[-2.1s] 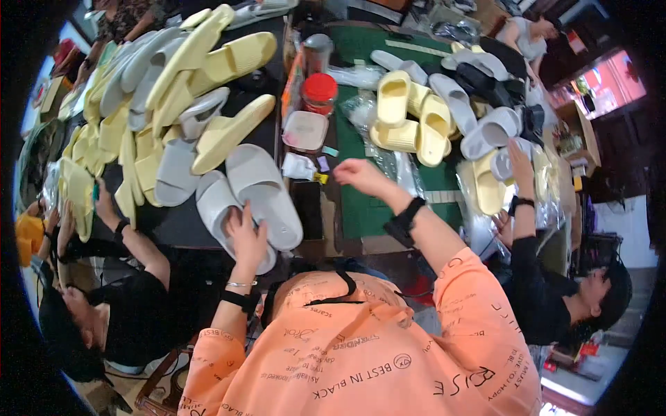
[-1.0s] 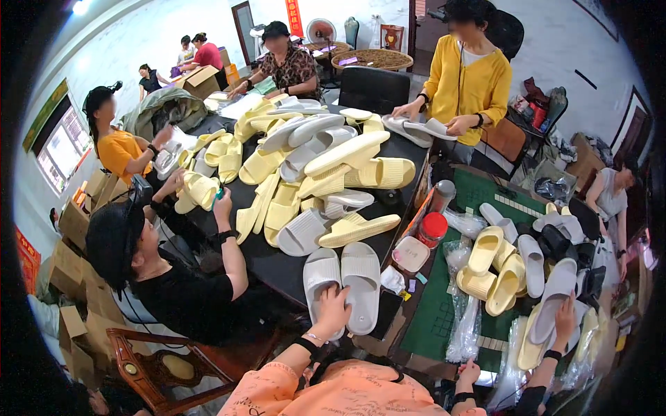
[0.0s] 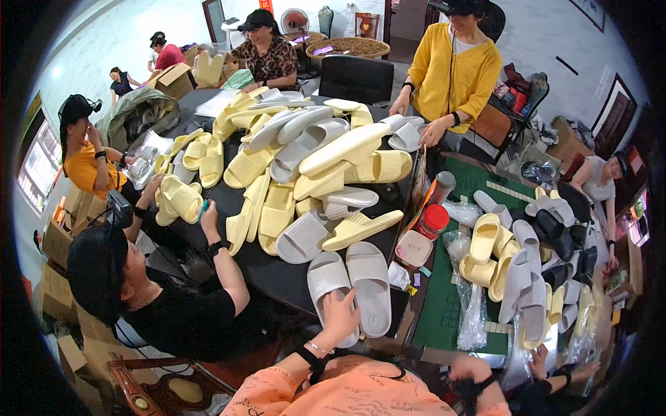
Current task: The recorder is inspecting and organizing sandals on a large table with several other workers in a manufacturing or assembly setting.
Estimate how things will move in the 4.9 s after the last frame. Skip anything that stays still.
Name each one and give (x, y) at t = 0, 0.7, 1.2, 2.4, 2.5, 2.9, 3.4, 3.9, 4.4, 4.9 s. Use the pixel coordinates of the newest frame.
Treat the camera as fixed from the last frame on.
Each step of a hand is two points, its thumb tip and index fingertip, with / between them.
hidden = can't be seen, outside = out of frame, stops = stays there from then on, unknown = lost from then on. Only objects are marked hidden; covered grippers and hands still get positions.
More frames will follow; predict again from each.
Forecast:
gray slide sandal: (331, 293) (337, 306) stops
left hand: (358, 309)/(354, 290) (375, 299)/(382, 308) (366, 290)/(373, 297) (328, 252)/(324, 254) (322, 250)/(322, 254) (345, 249)/(345, 251) (353, 244)/(354, 249) (350, 245)/(351, 248) (338, 252)/(345, 256) (336, 252)/(343, 254)
right hand: (453, 377)/(459, 377) (381, 296)/(382, 295) (375, 312)/(373, 315) (321, 295)/(323, 293) (340, 318)/(339, 315) (388, 317)/(386, 315) (361, 296)/(362, 287) (359, 296)/(362, 295) (346, 262)/(344, 254) (349, 257)/(348, 258)

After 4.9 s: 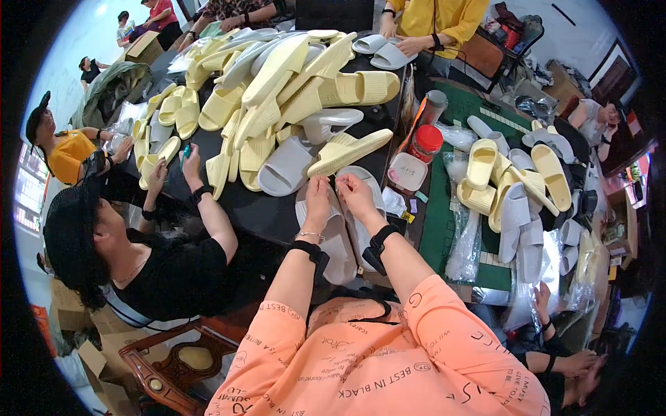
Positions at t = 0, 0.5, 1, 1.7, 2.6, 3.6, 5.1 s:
gray slide sandal: (332, 239) (332, 239) (332, 239) (332, 239) (332, 239) (352, 251) (528, 217)
gray slide sandal: (364, 218) (364, 218) (364, 218) (364, 218) (364, 218) (391, 219) (552, 226)
left hand: (323, 179)/(331, 181) (326, 181)/(332, 184) (327, 179)/(331, 178) (336, 180)/(338, 179) (341, 180)/(343, 180) (354, 184)/(360, 183) (422, 213)/(426, 214)
right hand: (338, 183)/(338, 184) (337, 183)/(336, 184) (336, 185)/(337, 186) (343, 185)/(344, 185) (346, 183)/(346, 185) (370, 242)/(371, 231) (527, 234)/(533, 230)

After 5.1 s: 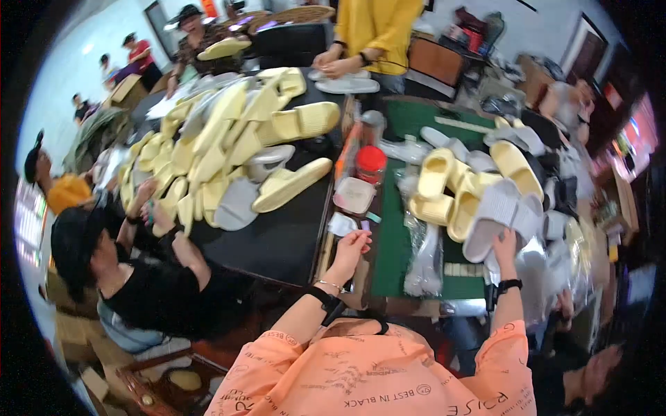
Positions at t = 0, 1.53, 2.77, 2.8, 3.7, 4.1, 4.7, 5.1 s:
gray slide sandal: (523, 224) (510, 245) stops
yellow slide sandal: (208, 156) (213, 163) (327, 243) (333, 246) (326, 226) (279, 251) (289, 263) (282, 262)
yellow slide sandal: (220, 118) (220, 122) (366, 147) (370, 150) (378, 167) (369, 176) (323, 249) (321, 246)
left hand: (365, 235)/(369, 235) (218, 165)/(207, 158) (299, 196)/(313, 196) (312, 203)/(326, 204) (300, 252)/(303, 241) (233, 245)/(231, 238) (271, 227)/(267, 223) (303, 272)/(290, 260)
right hand: (495, 237)/(503, 232) (411, 252)/(409, 247) (357, 219)/(352, 193) (360, 219)/(355, 193) (375, 193)/(382, 174) (376, 190)/(384, 174) (328, 246)/(335, 232) (333, 243)/(339, 229)

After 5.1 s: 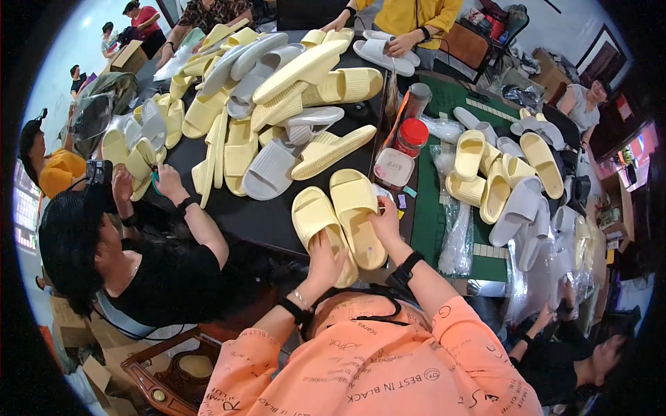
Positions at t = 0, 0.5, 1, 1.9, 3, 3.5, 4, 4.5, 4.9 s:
yellow slide sandal: (323, 234) (305, 222) (304, 227) (303, 224) (303, 236) stops
yellow slide sandal: (358, 217) (335, 212) stops
left hand: (343, 245)/(329, 232) (325, 216)/(307, 217) (329, 221)/(316, 226) (328, 220)/(318, 230) (402, 232)/(416, 234) (381, 221)/(389, 220) (287, 189)/(289, 186) (317, 185)/(316, 193) (311, 188)/(312, 192)
right hand: (370, 215)/(377, 200) (408, 224)/(408, 219) (456, 277)/(453, 282) (445, 333)/(445, 337) (419, 231)/(424, 231) (386, 222)/(377, 218) (327, 233)/(324, 239) (312, 216)/(305, 214) (317, 215)/(310, 214)

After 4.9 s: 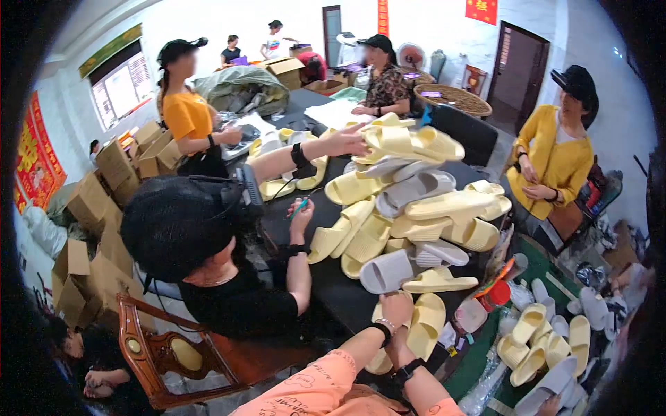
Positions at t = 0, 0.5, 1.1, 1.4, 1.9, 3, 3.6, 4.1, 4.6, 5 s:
left hand: (406, 301)/(404, 303) (405, 303)/(401, 307) (408, 296)/(410, 298) (408, 291)/(409, 290) (411, 298)/(412, 296) (414, 295)/(417, 292) (413, 298)/(416, 296) (416, 300)/(421, 298) (419, 300)/(421, 298) (413, 290)/(416, 288)
right hand: (394, 322)/(388, 318) (393, 332)/(386, 335) (448, 375)/(443, 376) (452, 387)/(451, 386) (432, 360)/(432, 360) (394, 342)/(401, 341) (385, 383)/(395, 376) (381, 380)/(377, 382) (384, 384)/(385, 377) (386, 375)/(380, 374)

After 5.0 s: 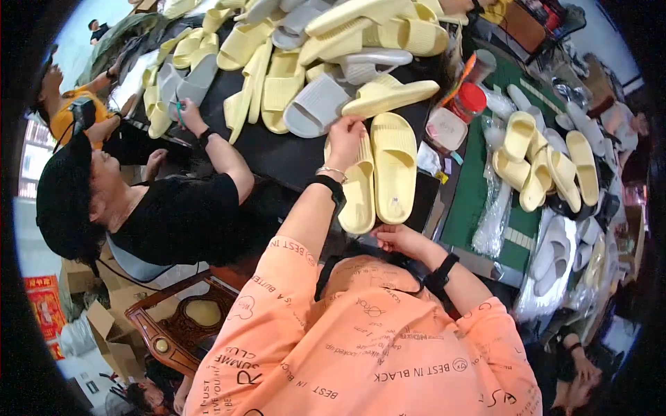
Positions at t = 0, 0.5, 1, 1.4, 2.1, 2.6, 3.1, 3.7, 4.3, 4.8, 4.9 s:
left hand: (362, 124)/(365, 121) (364, 125)/(364, 121) (343, 128)/(344, 125) (363, 133)/(361, 130) (360, 134)/(361, 130) (364, 137)/(373, 133) (374, 133)/(386, 125) (382, 129)/(379, 131) (382, 131)/(385, 128) (375, 126)/(377, 127) (371, 122)/(372, 123)
right hand: (378, 236)/(371, 236) (394, 205)/(394, 208) (337, 216)/(340, 204) (341, 204)/(340, 189) (344, 199)/(344, 194) (394, 182)/(395, 179) (397, 191)/(394, 198) (389, 182)/(388, 184) (395, 177)/(400, 176) (382, 140)/(380, 133) (379, 144)/(377, 138)

